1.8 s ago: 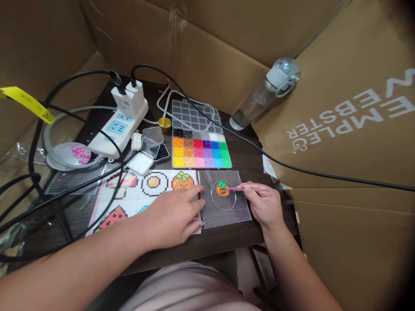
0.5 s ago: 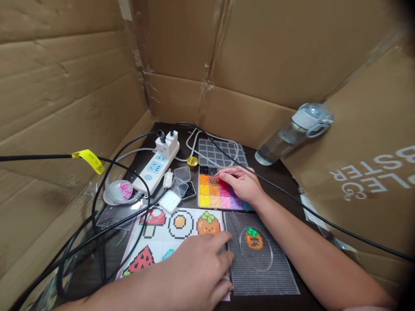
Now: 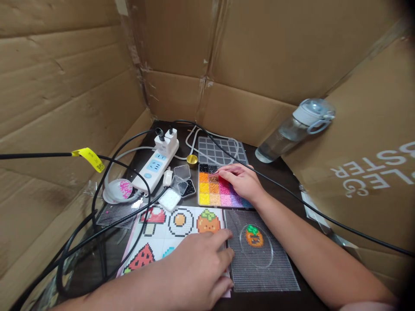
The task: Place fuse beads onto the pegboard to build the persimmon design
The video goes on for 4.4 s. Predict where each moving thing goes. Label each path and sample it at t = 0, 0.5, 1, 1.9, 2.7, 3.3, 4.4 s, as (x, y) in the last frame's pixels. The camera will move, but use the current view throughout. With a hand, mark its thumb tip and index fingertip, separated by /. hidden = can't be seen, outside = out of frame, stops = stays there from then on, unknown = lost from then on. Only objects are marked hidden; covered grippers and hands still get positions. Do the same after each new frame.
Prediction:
pink tweezers: (222, 173) (222, 173) (245, 170) (281, 238) (281, 238) (235, 177) (222, 173)
left hand: (232, 285)/(232, 259) (232, 286)/(233, 260) (232, 283)/(233, 260) (227, 272)/(232, 257) (227, 273)/(231, 257) (233, 283)/(232, 261) (233, 283)/(233, 260)
right hand: (218, 170)/(216, 174) (219, 170)/(216, 174) (243, 168)/(239, 172) (285, 237)/(279, 238) (285, 236)/(279, 235) (234, 177)/(229, 180) (220, 172)/(218, 174)

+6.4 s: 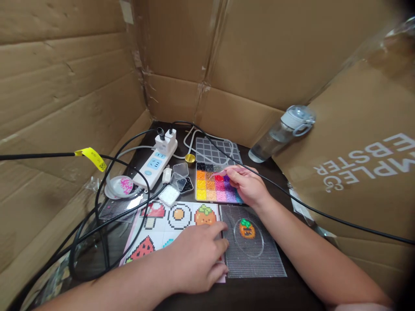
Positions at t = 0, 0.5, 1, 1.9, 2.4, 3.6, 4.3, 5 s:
pink tweezers: hidden (259, 195) (262, 204) (229, 174) (230, 176) (235, 174) (272, 229) (270, 232)
left hand: (227, 269)/(226, 250) (225, 267)/(227, 249) (223, 264)/(227, 247) (224, 266)/(229, 249) (224, 265)/(229, 249) (224, 267)/(228, 248) (223, 263)/(228, 248) (222, 262)/(228, 247)

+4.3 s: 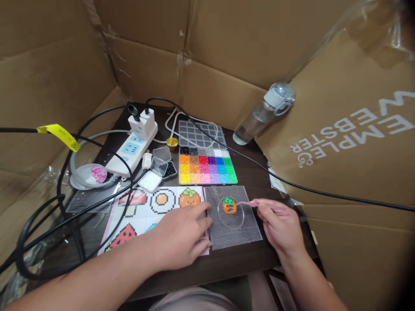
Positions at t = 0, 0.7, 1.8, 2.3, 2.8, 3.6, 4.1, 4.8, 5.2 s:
pink tweezers: (252, 204) (250, 207) (251, 205) (229, 165) (218, 171) stops
right hand: (257, 202)/(253, 202) (254, 205)/(249, 206) (256, 204)/(250, 203) (229, 162)/(226, 164) (216, 169)/(213, 170) stops

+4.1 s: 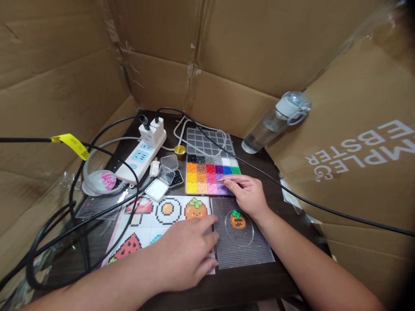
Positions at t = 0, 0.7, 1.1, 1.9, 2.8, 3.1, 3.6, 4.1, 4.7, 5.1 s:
pink tweezers: (226, 180) (225, 180) (224, 180) (224, 180) (261, 205) (261, 220) (260, 221) (260, 223) (260, 219) (245, 179)
right hand: (225, 179)/(222, 180) (224, 178)/(222, 180) (224, 178)/(221, 180) (223, 179)/(220, 180) (268, 203)/(263, 204) (265, 220)/(260, 219) (263, 221)/(259, 220) (261, 220)/(256, 221) (266, 217)/(260, 217) (247, 178)/(242, 177)

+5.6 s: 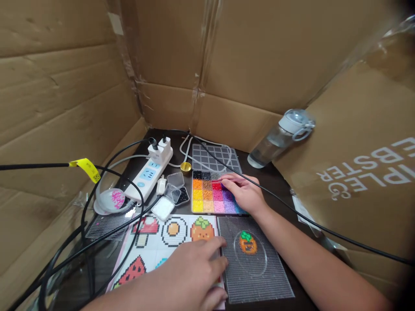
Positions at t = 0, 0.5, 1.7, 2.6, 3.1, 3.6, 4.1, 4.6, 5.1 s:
pink tweezers: (224, 180) (224, 179) (213, 182) (225, 181) (257, 211) (276, 241) (275, 247) (272, 248) (271, 249)
left hand: (224, 297)/(226, 271) (223, 296)/(228, 271) (225, 296)/(229, 268) (225, 295)/(227, 269) (222, 291)/(227, 268) (219, 282)/(226, 266) stops
right hand: (222, 179)/(219, 181) (223, 176)/(220, 179) (209, 181)/(207, 183) (223, 177)/(220, 181) (262, 208)/(257, 209) (280, 240)/(274, 238) (275, 244)/(269, 245) (272, 245)/(267, 246) (271, 246)/(266, 247)

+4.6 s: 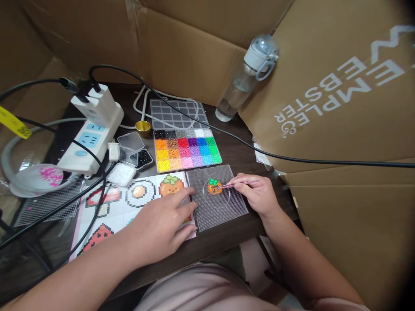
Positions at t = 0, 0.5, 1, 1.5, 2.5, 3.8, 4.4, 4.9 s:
pink tweezers: (232, 185) (232, 186) (232, 185) (233, 184) (233, 186) (233, 184) (203, 145) (188, 146)
right hand: (232, 183)/(228, 185) (231, 183)/(227, 185) (231, 183)/(227, 185) (231, 183)/(228, 185) (232, 185)/(229, 186) (234, 182)/(231, 184) (199, 147)/(195, 147) (184, 144)/(183, 146)

